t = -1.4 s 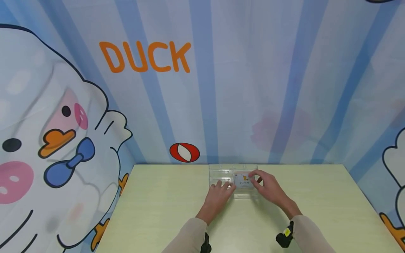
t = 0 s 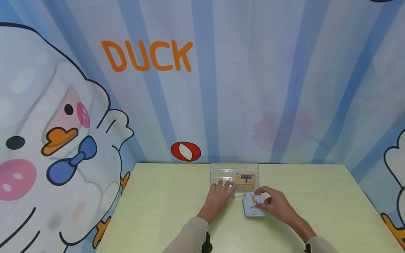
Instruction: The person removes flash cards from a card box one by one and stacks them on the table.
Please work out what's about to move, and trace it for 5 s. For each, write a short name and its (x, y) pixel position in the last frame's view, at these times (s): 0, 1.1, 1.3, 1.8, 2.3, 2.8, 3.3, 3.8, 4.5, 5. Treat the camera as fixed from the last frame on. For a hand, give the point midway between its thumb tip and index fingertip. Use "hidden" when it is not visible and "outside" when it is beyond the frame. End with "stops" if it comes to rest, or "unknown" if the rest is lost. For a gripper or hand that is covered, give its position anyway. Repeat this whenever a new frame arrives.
white juice flash card: (254, 204) (253, 222) stops
right hand: (251, 193) (250, 211) (250, 212) (250, 213) (249, 201) (250, 177) stops

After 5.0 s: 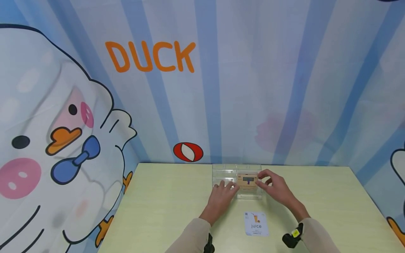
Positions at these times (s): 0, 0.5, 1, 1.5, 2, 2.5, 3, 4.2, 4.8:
peach flash card with blackboard picture: (248, 182) (248, 182) (248, 181) (251, 180) (254, 199) (257, 216) (257, 220) (255, 223) (256, 224)
right hand: (252, 175) (250, 177) (248, 175) (250, 172) (253, 188) (254, 202) (254, 207) (253, 212) (252, 213)

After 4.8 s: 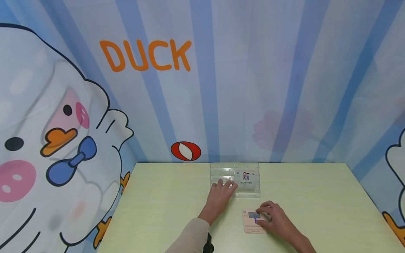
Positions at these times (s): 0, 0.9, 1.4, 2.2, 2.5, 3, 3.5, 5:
white brother flash card: (245, 179) (245, 179) (245, 179) (245, 179) (245, 179) (245, 179) (246, 177) (254, 216)
right hand: (250, 211) (251, 194) (250, 178) (250, 175) (249, 175) (246, 177) (246, 172) (250, 203)

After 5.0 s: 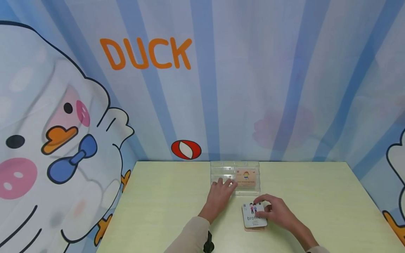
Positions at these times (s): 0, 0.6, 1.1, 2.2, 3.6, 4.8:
right hand: (250, 202) (250, 205) (250, 207) (251, 207) (250, 174) (247, 176)

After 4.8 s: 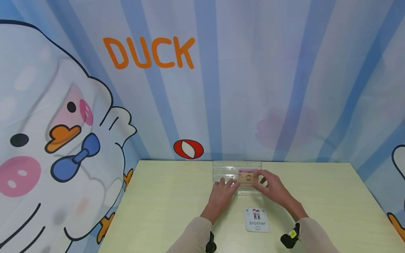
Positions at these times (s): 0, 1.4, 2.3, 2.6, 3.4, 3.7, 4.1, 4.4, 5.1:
peach flash card with child picture: (248, 179) (254, 192) (257, 217) (258, 217) stops
right hand: (249, 177) (251, 184) (253, 203) (253, 205) (252, 209) (253, 209) (253, 209) (254, 198) (253, 176)

